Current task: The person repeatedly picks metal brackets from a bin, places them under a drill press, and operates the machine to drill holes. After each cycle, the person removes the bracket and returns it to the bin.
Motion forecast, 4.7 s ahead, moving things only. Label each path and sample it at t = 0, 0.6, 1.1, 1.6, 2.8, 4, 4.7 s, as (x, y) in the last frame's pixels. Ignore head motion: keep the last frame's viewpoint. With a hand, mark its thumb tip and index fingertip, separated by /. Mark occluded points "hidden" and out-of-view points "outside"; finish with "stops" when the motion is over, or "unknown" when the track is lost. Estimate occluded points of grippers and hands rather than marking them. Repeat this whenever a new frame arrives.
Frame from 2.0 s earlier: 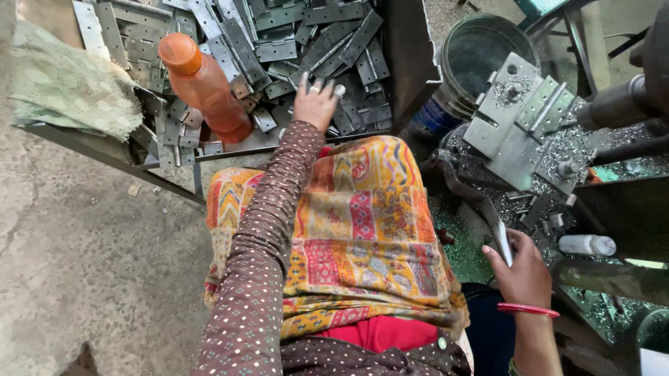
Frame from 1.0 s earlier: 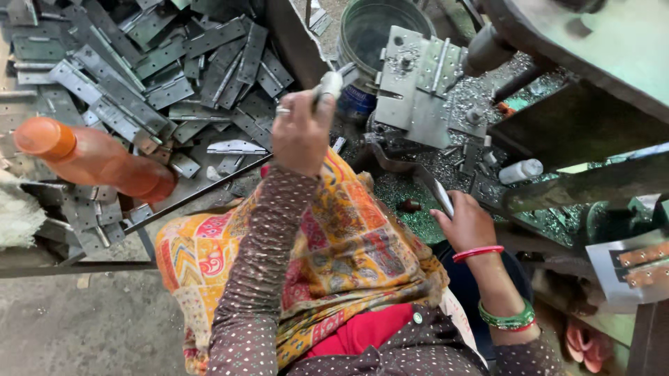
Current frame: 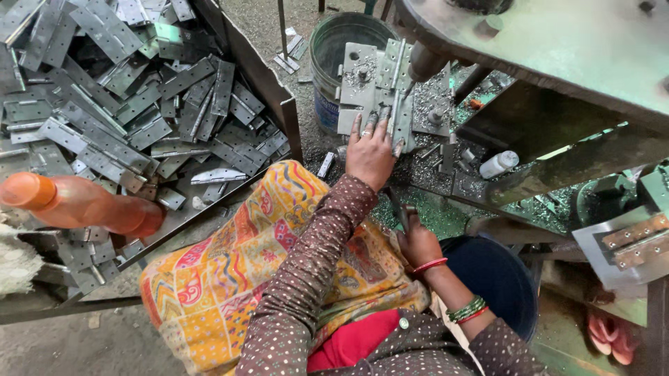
steel hinge with holes: (395, 117) (396, 101) (399, 81) (398, 65) (366, 105) (398, 107) (396, 85)
curved metal drill press lever: (397, 207) (400, 208) (401, 200) (402, 199) (410, 185) (405, 191) (406, 178)
left hand: (388, 145)/(384, 136) (387, 130)/(384, 122) (394, 114)/(391, 107) (390, 98)/(385, 105) (402, 114)/(397, 104) (390, 131)/(386, 118) (389, 122)/(386, 111)
right hand: (397, 233)/(411, 214) (396, 233)/(412, 217) (400, 224)/(416, 213) (400, 220)/(417, 207) (432, 186)/(438, 177) (402, 219)/(420, 200) (401, 209)/(423, 198)

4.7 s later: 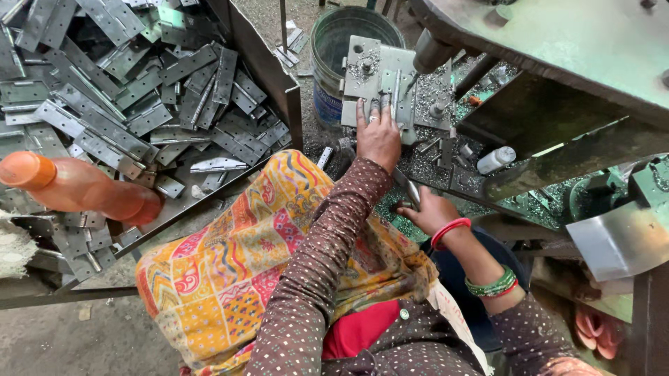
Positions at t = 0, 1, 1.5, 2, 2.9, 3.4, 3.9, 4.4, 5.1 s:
steel hinge with holes: (397, 94) (402, 85) (399, 64) (396, 70) (396, 70) (396, 70) (396, 70) (396, 70) (402, 59)
steel hinge with holes: (199, 97) (199, 97) (199, 97) (199, 97) (196, 103) (202, 100) (262, 93) (394, 119) (399, 112)
curved metal drill press lever: (405, 185) (405, 198) (400, 200) (392, 178) (400, 180) (402, 182) (399, 178) (400, 181) (402, 198)
left hand: (390, 129)/(387, 119) (394, 123)/(392, 119) (388, 109)/(385, 107) (251, 93)/(231, 84) (222, 98)/(211, 91) (216, 98)/(204, 87) (255, 121)/(237, 103) (374, 152)/(373, 126) (398, 151)/(393, 126)
right hand: (399, 215)/(421, 205) (401, 222)/(421, 214) (395, 229)/(414, 215) (401, 214)/(420, 199) (402, 213)/(422, 199) (404, 213)/(425, 200) (400, 211)/(422, 202) (400, 213)/(422, 203) (403, 222)/(419, 210)

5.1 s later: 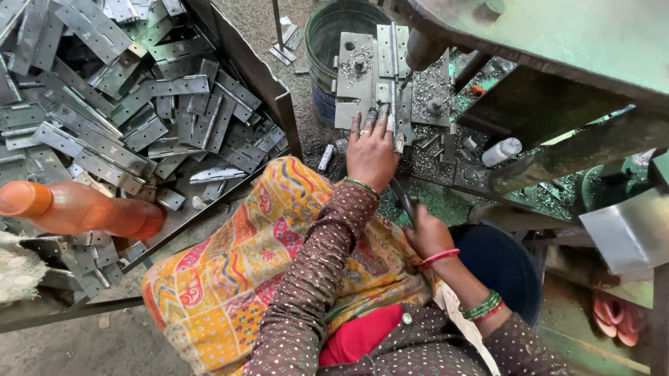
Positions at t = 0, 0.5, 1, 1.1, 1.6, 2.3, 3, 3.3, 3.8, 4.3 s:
steel hinge with holes: (392, 110) (390, 112) (389, 102) (388, 92) (393, 79) (392, 62) (396, 139) (405, 109) (365, 107) (388, 111)
curved metal drill press lever: (401, 195) (404, 185) (403, 180) (402, 189) (405, 178) (403, 192) (406, 183) stops
left hand: (394, 149)/(387, 124) (392, 148)/(383, 123) (388, 125)/(382, 117) (387, 121)/(382, 112) (389, 117)/(386, 112) (385, 99)/(382, 99) (396, 157)/(394, 142) (414, 118)/(406, 112) (363, 127)/(351, 106) (392, 150)/(384, 130)
right hand: (403, 220)/(419, 207) (401, 215)/(421, 203) (403, 215)/(423, 205) (401, 220)/(419, 209) (405, 213)/(425, 204) (404, 220)/(421, 212) (417, 190)/(432, 172) (414, 192)/(430, 174) (412, 194)/(423, 179) (409, 201)/(421, 186)

